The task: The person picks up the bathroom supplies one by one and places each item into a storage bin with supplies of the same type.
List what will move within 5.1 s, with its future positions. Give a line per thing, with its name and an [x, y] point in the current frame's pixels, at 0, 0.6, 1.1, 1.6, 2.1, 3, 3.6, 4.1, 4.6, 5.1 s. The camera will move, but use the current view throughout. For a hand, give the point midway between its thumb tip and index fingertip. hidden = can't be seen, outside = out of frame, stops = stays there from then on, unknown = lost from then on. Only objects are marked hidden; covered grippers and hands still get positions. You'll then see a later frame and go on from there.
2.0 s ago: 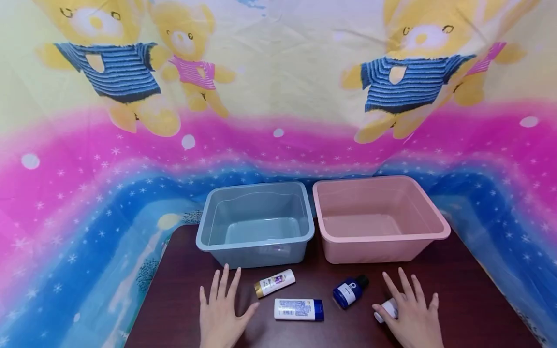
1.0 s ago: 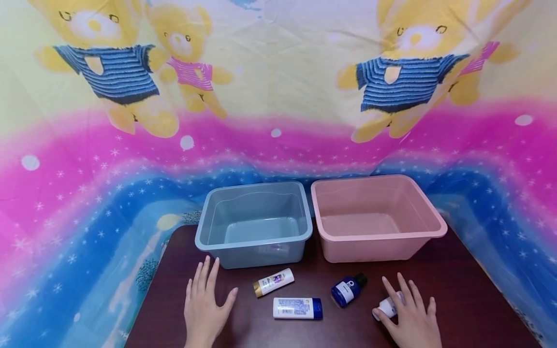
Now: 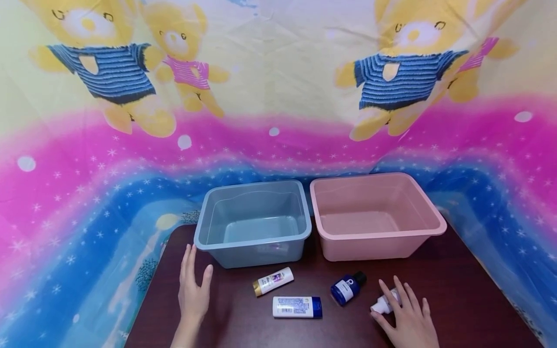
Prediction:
left hand: [204, 255] [198, 244] [197, 238] [200, 233] stops
right hand: [378, 297] [377, 295] [378, 296] [374, 297] [372, 296] [351, 290] [339, 291] [322, 297] [306, 301] [295, 303]

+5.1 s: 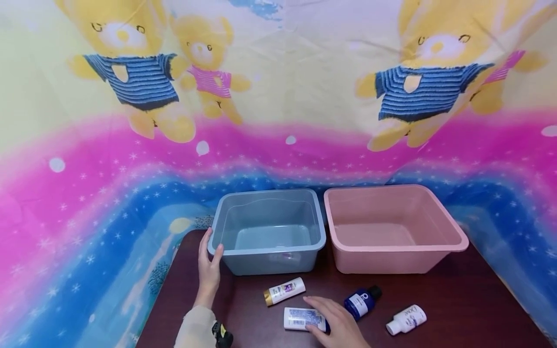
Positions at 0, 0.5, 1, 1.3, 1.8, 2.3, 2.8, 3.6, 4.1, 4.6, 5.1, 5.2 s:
white bottle with blue cap: [308, 320] [308, 320] [308, 320] [308, 320] [308, 319] [308, 320] [308, 320] [305, 312] [305, 305] [304, 296] [301, 291] [301, 290]
right hand: [307, 314] [296, 315] [296, 319] [297, 321] [300, 323] [301, 323] [301, 323] [299, 314] [299, 307] [297, 298] [296, 293] [295, 292]

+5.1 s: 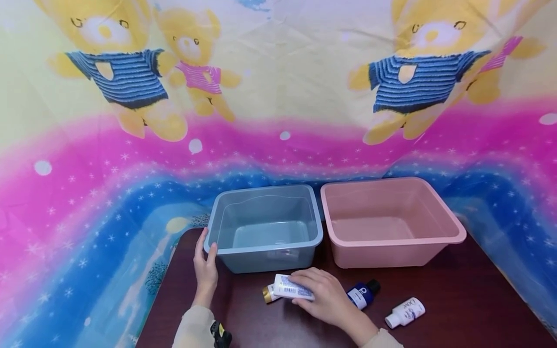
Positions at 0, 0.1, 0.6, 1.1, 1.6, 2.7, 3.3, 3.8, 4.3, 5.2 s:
white bottle with blue cap: [298, 289] [298, 288] [298, 283] [297, 275] [291, 269] [289, 252] [287, 243] [285, 233] [284, 226] [285, 222]
right hand: [293, 291] [292, 290] [291, 285] [292, 278] [286, 273] [284, 256] [282, 247] [280, 237] [279, 230] [280, 224]

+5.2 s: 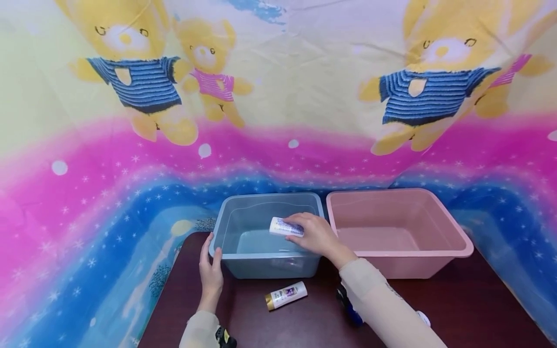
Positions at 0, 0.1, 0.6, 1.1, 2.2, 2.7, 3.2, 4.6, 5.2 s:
white bottle with blue cap: [292, 228] [292, 227] [292, 226] [290, 225] [293, 227] [294, 230] [301, 248] stops
right hand: [286, 230] [287, 229] [288, 227] [288, 228] [289, 230] [291, 232] [298, 225] [301, 229] [303, 230]

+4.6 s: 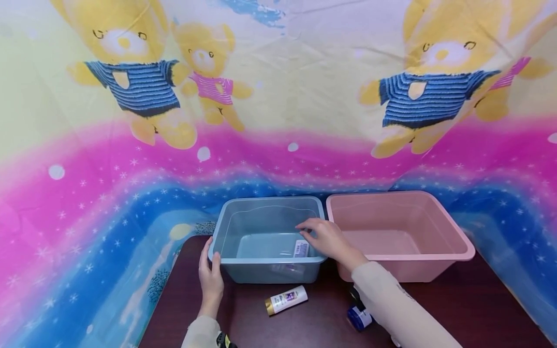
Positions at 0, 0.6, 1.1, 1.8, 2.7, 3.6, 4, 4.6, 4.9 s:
right hand: [301, 232] [302, 234] [304, 240] [306, 252] [305, 274] [304, 291] [302, 292] [294, 296] [290, 296]

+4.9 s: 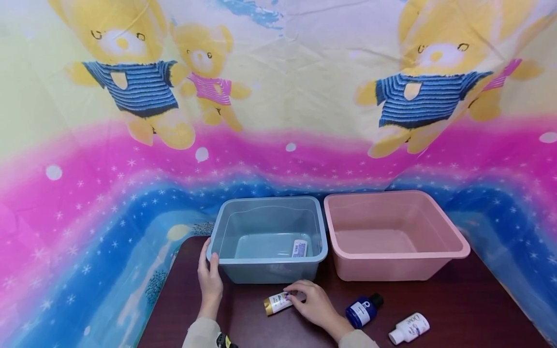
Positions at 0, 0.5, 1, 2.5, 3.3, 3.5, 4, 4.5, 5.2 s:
right hand: [289, 295] [287, 296] [283, 297] [281, 301] [281, 302] [281, 302] [281, 304] [280, 302] [276, 302]

